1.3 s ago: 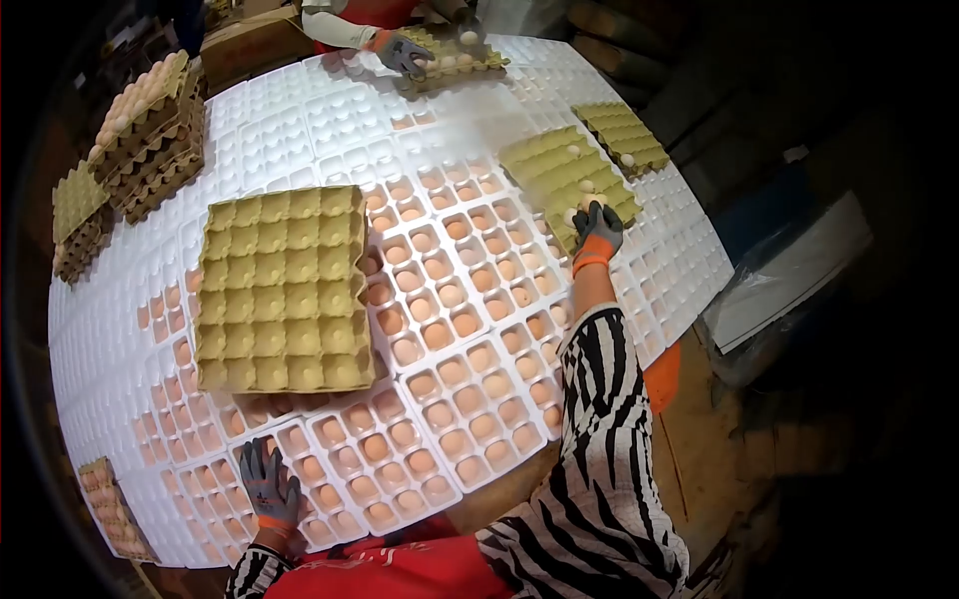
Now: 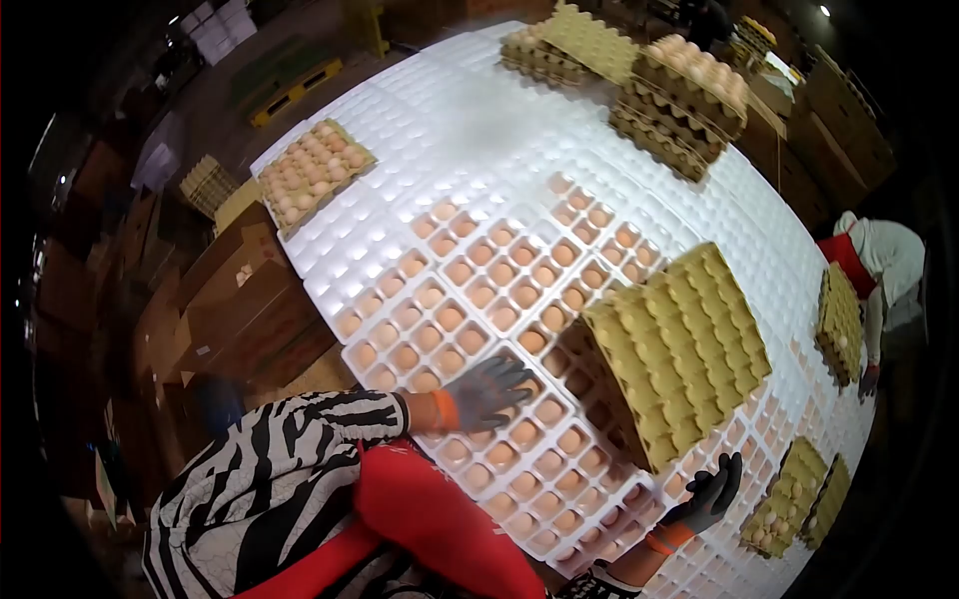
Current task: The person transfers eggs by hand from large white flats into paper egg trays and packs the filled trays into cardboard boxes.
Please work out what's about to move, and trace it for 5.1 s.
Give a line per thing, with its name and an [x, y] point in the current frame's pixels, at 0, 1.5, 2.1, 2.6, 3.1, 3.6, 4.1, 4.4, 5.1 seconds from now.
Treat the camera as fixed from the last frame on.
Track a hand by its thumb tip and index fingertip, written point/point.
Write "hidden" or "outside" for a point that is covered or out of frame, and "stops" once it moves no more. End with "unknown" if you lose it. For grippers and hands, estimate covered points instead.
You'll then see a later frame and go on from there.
pair of brown eggs: hidden [288, 172] [280, 158] [310, 161] [447, 170] [478, 175] stops
pair of light eggs: hidden [304, 198] [328, 203] [349, 208] [483, 186] hidden hidden hidden hidden
left hand: [506, 419]/[530, 390] [281, 183]/[294, 169] [283, 151]/[294, 149] [305, 152]/[320, 150] [438, 165]/[447, 147] [462, 146]/[474, 136] [310, 132]/[321, 119] [313, 164]/[326, 149] [304, 170]/[314, 161]
right hand: [726, 473]/[734, 455] [301, 193]/[311, 187] [310, 185]/[322, 170] [353, 199]/[358, 202] [473, 182]/[493, 187] [538, 204]/[548, 192] [425, 182]/[437, 167] [326, 167]/[332, 150] [348, 139]/[364, 131]

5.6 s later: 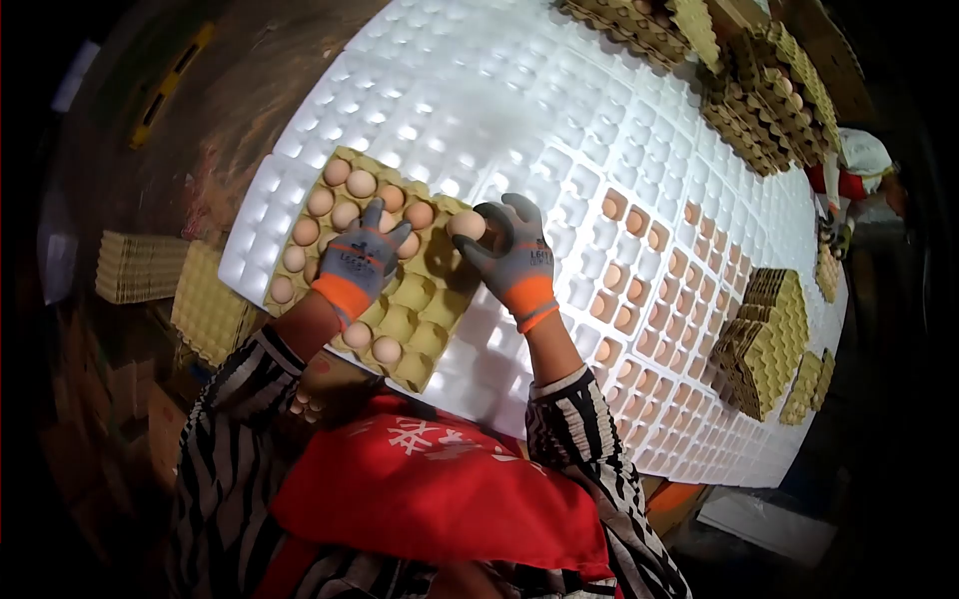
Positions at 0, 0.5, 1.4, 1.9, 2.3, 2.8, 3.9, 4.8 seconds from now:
pair of brown eggs: [468, 226] [648, 279] [611, 241] stops
pair of brown eggs: [397, 235] [530, 215] [579, 198] stops
pair of brown eggs: hidden hidden hidden hidden [411, 235] [418, 207] [575, 305] [602, 311]
pair of brown eggs: hidden hidden hidden hidden [339, 251] [337, 217] [365, 182] [539, 271]
left hand: [383, 259]/[405, 227] [549, 243]/[561, 209] [588, 206]/[600, 180] [324, 318]/[334, 297] [339, 296]/[344, 279] [337, 251]/[343, 222] [369, 159]/[359, 149] [540, 236]/[550, 216]
right hand: [466, 246]/[483, 219] [640, 285]/[658, 270] [597, 273]/[605, 246] [410, 246]/[417, 204] [401, 249]/[385, 218] [416, 225]/[416, 188] [560, 316]/[581, 287] [594, 307]/[599, 288]

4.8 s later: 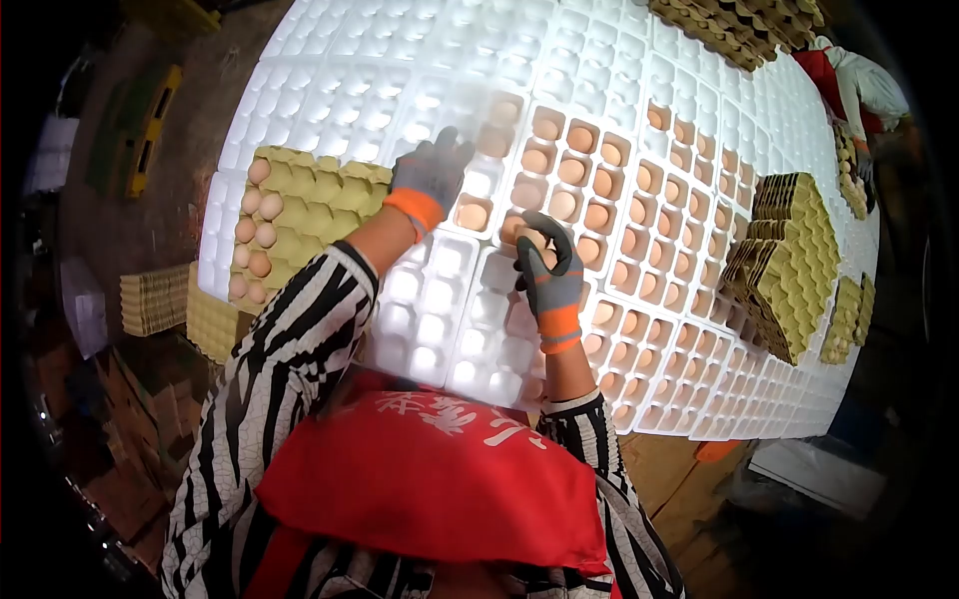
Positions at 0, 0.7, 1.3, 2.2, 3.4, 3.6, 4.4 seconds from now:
pair of brown eggs: [472, 214] hidden hidden hidden [449, 208] stops
pair of brown eggs: hidden hidden [282, 308] [284, 231] [540, 301] [506, 272] [511, 276]
pair of brown eggs: hidden hidden [255, 292] [266, 260] [394, 246] [459, 255] [432, 251]
left hand: [452, 176]/[463, 152] [417, 225]/[415, 177] [241, 314]/[241, 287] [248, 280]/[250, 257] [373, 262]/[382, 244] [435, 266]/[444, 245] [416, 322]/[416, 282]
right hand: [520, 242]/[528, 218] [439, 141]/[438, 114] [266, 327]/[258, 296] [249, 259]/[238, 233] [520, 318]/[539, 287] [504, 292]/[518, 264] [509, 312]/[507, 289]

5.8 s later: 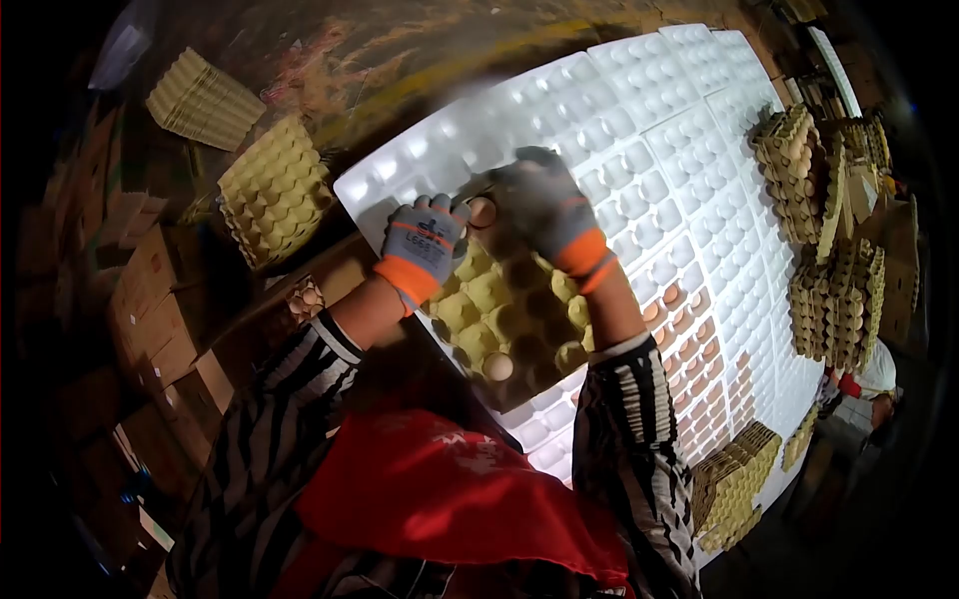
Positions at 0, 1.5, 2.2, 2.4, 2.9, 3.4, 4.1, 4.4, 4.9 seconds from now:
yellow paper egg tray: [512, 292] [512, 292] [497, 247] [497, 260] [599, 260] [729, 422] [749, 518] [738, 482] [737, 487]
pale egg: [498, 365] [498, 365] [536, 383] [548, 389] [687, 545] [725, 540] hidden hidden hidden
left hand: [457, 247]/[455, 211] [592, 411]/[617, 392] [419, 229]/[412, 186] [433, 239]/[436, 210] [497, 309]/[511, 272] [661, 489]/[685, 479] [714, 555]/[721, 542] [708, 523]/[717, 509] [725, 491]/[732, 469]
right hand: [519, 202]/[507, 174] [596, 463]/[615, 448] [494, 375]/[512, 361] [556, 410]/[567, 381] [684, 554]/[690, 549] [724, 542]/[724, 544] [736, 549]/[747, 544] [741, 516]/[758, 513] [736, 501]/[755, 497]

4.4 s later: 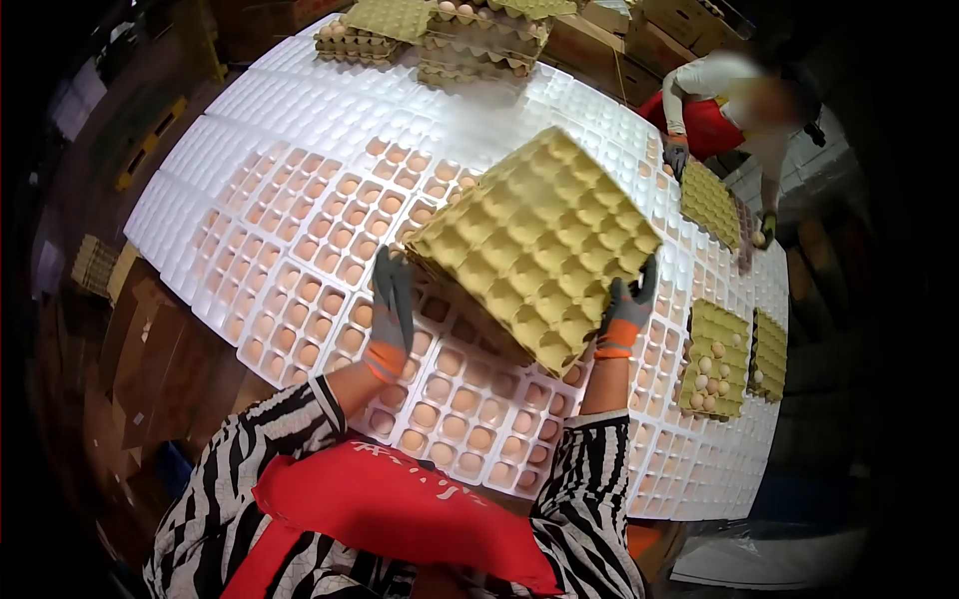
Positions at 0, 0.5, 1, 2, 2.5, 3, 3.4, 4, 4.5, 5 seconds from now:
paper tray full of eggs: hidden hidden hidden [166, 387] [166, 387] [166, 387] [174, 389] [173, 395] [151, 393] [127, 394]
left hand: [416, 283]/[411, 255] [444, 242]/[426, 214] [424, 246]/[422, 240] [131, 402]/[131, 401] [173, 423]/[180, 425] [151, 407]/[161, 414] [161, 382]/[161, 379] [157, 377]/[157, 374] [139, 373]/[141, 370] [109, 375]/[114, 377]
right hand: [613, 284]/[643, 256] [575, 273]/[603, 242] [569, 313]/[568, 293] [134, 341]/[127, 330] [141, 360]/[143, 364] [170, 381]/[168, 382] [176, 387]/[177, 392] [187, 395]/[187, 403] [156, 398]/[161, 406] [133, 404]/[131, 407]

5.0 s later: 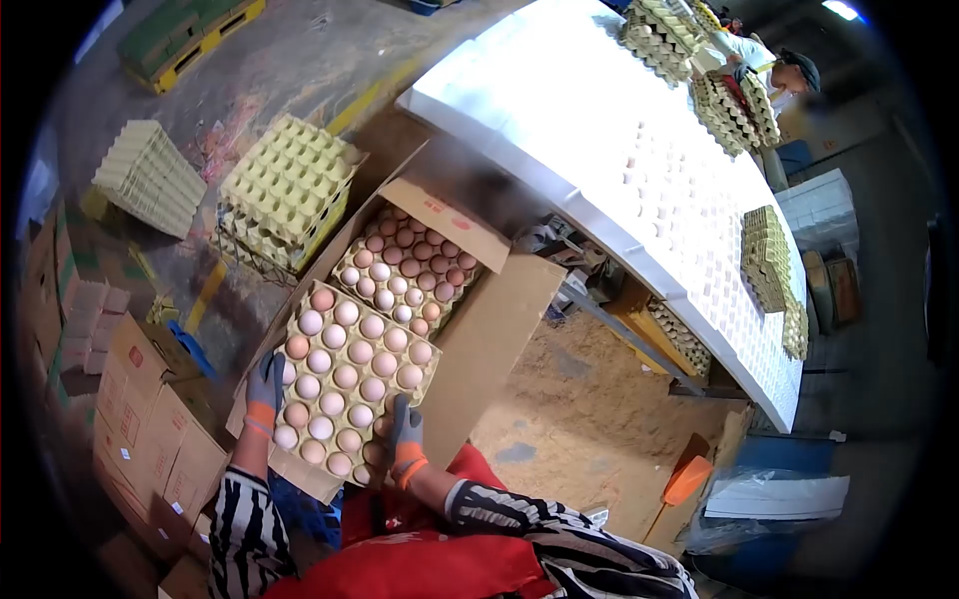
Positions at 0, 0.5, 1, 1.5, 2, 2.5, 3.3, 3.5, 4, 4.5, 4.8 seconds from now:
paper tray full of eggs: [349, 386] [518, 326] [698, 231] [691, 192] stops
stacked paper trays of eggs: [408, 270] [408, 270] [408, 270] [408, 270] [408, 270] [408, 272] [397, 289] [400, 286] [408, 297] [631, 211] [729, 207]
left hand: [277, 355]/[281, 358] [422, 342]/[422, 338] [676, 195]/[666, 196] [686, 174]/[672, 172] [478, 266]/[471, 255] [367, 254]/[350, 245] [364, 242]/[360, 244] [356, 246]/[355, 246] [302, 307]/[308, 298] [549, 205]/[554, 200] [689, 170]/[700, 178]
right hand: [406, 402]/[392, 408] [589, 322]/[583, 332] [736, 246]/[723, 252] [724, 205]/[716, 210] [672, 206]/[662, 195] [454, 286]/[440, 290] [463, 282]/[444, 286] [465, 277]/[448, 282] [486, 319]/[479, 297] [679, 237]/[662, 226] [765, 240]/[749, 231]

